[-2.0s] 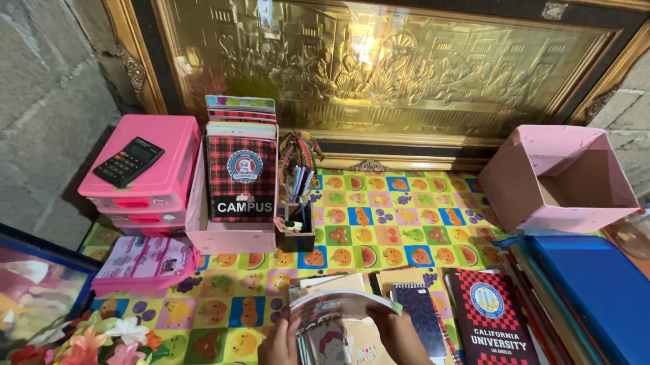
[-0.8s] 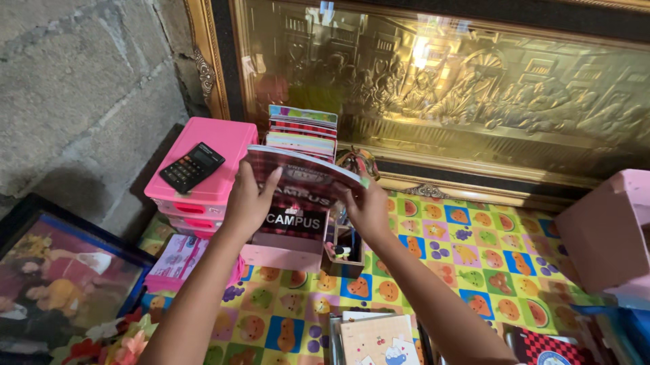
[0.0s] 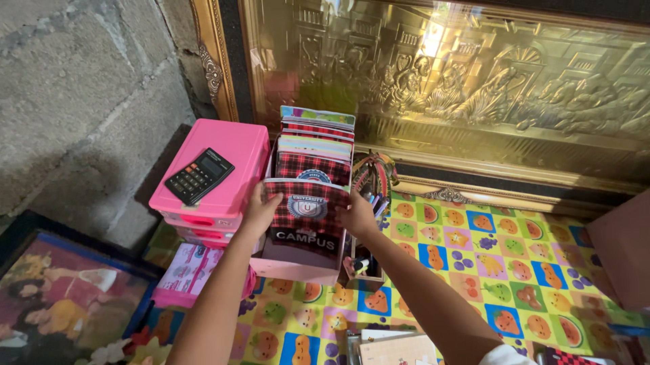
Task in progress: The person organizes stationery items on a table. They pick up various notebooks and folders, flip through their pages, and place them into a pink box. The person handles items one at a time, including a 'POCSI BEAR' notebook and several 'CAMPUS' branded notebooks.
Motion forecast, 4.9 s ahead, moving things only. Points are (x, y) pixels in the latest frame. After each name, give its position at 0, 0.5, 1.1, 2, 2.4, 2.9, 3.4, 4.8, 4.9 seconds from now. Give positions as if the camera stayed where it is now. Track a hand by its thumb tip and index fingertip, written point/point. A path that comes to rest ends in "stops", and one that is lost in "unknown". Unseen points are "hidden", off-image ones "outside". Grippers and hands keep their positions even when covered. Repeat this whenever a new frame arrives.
red checkered California University notebook: (569, 358) (569, 358) (569, 358) (569, 358) (569, 358) (569, 358) outside outside outside
left hand: (281, 194)/(270, 181) (288, 189)/(278, 183) (286, 189)/(278, 183) (364, 284)/(365, 272) outside outside outside outside outside
right hand: (336, 208)/(342, 191) (338, 197)/(349, 169) (345, 184)/(355, 175) outside outside outside outside outside outside

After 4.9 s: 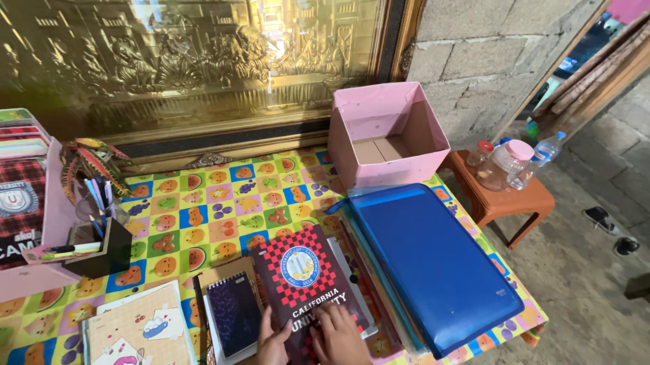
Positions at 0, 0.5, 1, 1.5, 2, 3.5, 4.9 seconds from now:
red checkered California University notebook: (307, 287) (298, 303) (289, 276) (279, 264) (256, 267) (152, 299) (62, 283)
left hand: (291, 324)/(276, 301) (276, 343)/(260, 316) (263, 325)/(245, 291) (252, 319)/(235, 284) (235, 325)/(218, 287) (151, 335)/(142, 302) outside/(7, 288)
right hand: (312, 335)/(316, 308) (299, 336)/(287, 313) (310, 285)/(314, 256) (299, 306)/(281, 285) (239, 308)/(211, 290) (144, 324)/(125, 297) (147, 283)/(149, 263)

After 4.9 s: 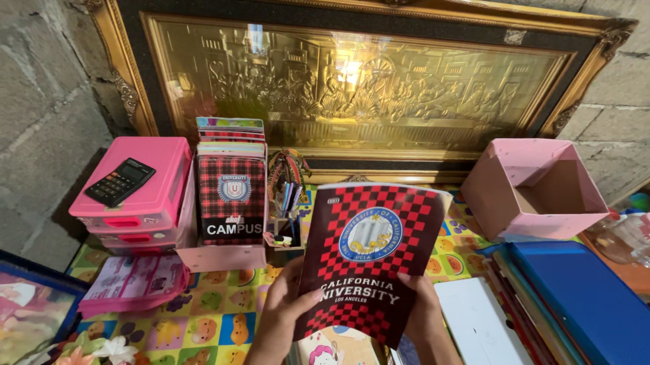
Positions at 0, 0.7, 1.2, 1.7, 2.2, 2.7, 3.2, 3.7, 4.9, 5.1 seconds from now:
red checkered California University notebook: (368, 262) (307, 229) (249, 167) (222, 170) (237, 195) (242, 204) (239, 201) stops
left hand: (318, 292)/(318, 258) (260, 243)/(262, 234) (213, 181)/(210, 177) (195, 178)/(188, 181) (215, 196)/(201, 179) (221, 198)/(207, 187) (231, 212)/(213, 197) (244, 221)/(243, 208) (319, 352)/(313, 355) (310, 339)/(311, 338)
right hand: (404, 275)/(391, 259) (351, 229)/(351, 226) (286, 169)/(286, 164) (262, 180)/(270, 177) (266, 191)/(267, 179) (272, 204)/(277, 185) (265, 207)/(265, 193) (295, 239)/(292, 232) (360, 364)/(371, 363) (362, 359)/(373, 361)

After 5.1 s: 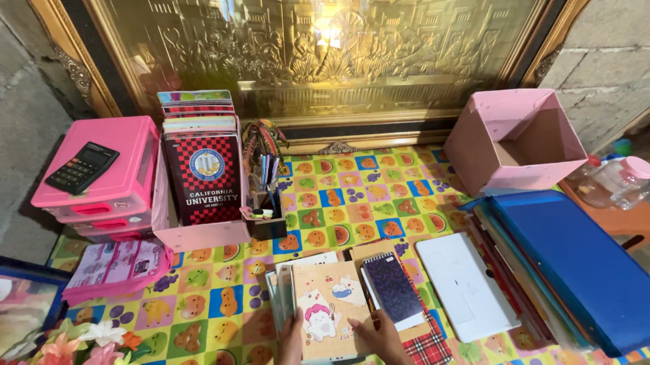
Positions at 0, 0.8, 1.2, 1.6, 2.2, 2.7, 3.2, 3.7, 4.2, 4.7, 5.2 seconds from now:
notebook bunch with beige cartoon cover: (333, 309) (406, 249) (419, 235) (394, 242) (412, 238) (374, 241) (340, 268) (330, 280) (326, 265) (343, 244) (365, 261)
left hand: (302, 308)/(305, 307) (360, 283)/(351, 261) (363, 268)/(355, 254) (374, 276)/(363, 246) (398, 273)/(378, 229) (345, 273)/(333, 240) (321, 279)/(314, 259) (304, 286)/(301, 270) (303, 285)/(299, 263) (320, 266)/(314, 253) (339, 282)/(332, 261)
right hand: (353, 322)/(365, 322) (435, 281)/(431, 276) (449, 270)/(451, 266) (429, 271)/(420, 256) (430, 263)/(413, 247) (419, 273)/(417, 245) (377, 278)/(389, 245) (350, 269)/(365, 247) (353, 261)/(373, 234) (343, 281)/(335, 253) (354, 273)/(353, 237)

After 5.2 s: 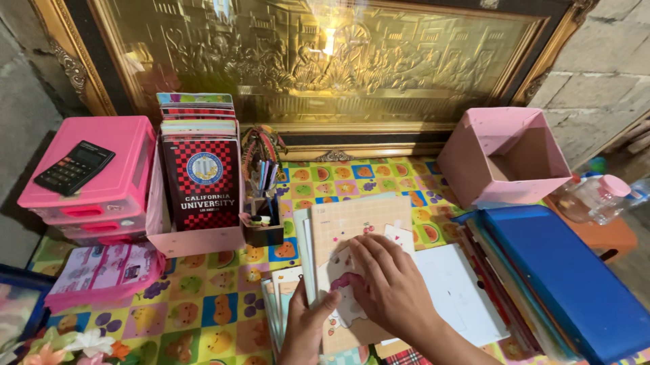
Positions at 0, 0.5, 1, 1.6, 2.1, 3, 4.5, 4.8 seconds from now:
notebook bunch with beige cartoon cover: (364, 270) (334, 321) (314, 352) (221, 230) (208, 184) (220, 203) (213, 197) (213, 197)
notebook bunch with teal bear cover: (288, 304) (288, 304) (288, 304) (288, 304) (288, 304) (288, 304) (288, 304) (296, 343)
left hand: (337, 291)/(330, 270) (303, 354)/(292, 324) outside/(260, 338) (187, 249)/(168, 209) (179, 182)/(164, 187) (198, 201)/(187, 193) (293, 361)/(287, 351) outside/(295, 352)
right hand: (355, 282)/(356, 247) outside outside/(334, 337) (258, 212)/(267, 184) (241, 173)/(247, 151) (248, 197)/(255, 183) (360, 339)/(366, 323) (346, 358)/(362, 340)

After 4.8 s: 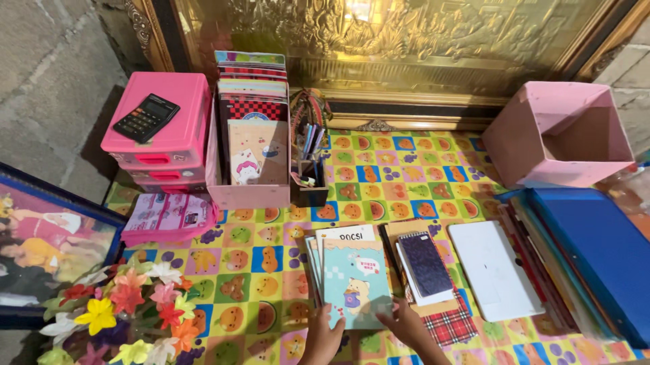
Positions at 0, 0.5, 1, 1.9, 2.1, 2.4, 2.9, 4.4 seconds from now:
notebook bunch with teal bear cover: (354, 281) (354, 273) (355, 269) (358, 278) (365, 266) (380, 259) (392, 268) (401, 280)
left hand: (343, 318)/(330, 304) (338, 306)/(325, 296) (342, 305)/(329, 294) (343, 296)/(347, 288) (353, 293)/(346, 271) (371, 286)/(360, 264) (378, 309)/(371, 276) (369, 318)/(359, 271)
right hand: (378, 313)/(394, 300) (382, 299)/(393, 284) (389, 280)/(396, 277) (389, 289)/(393, 288) (399, 284)/(408, 279) (414, 286)/(438, 261) (405, 295)/(400, 271) (450, 288)/(437, 271)

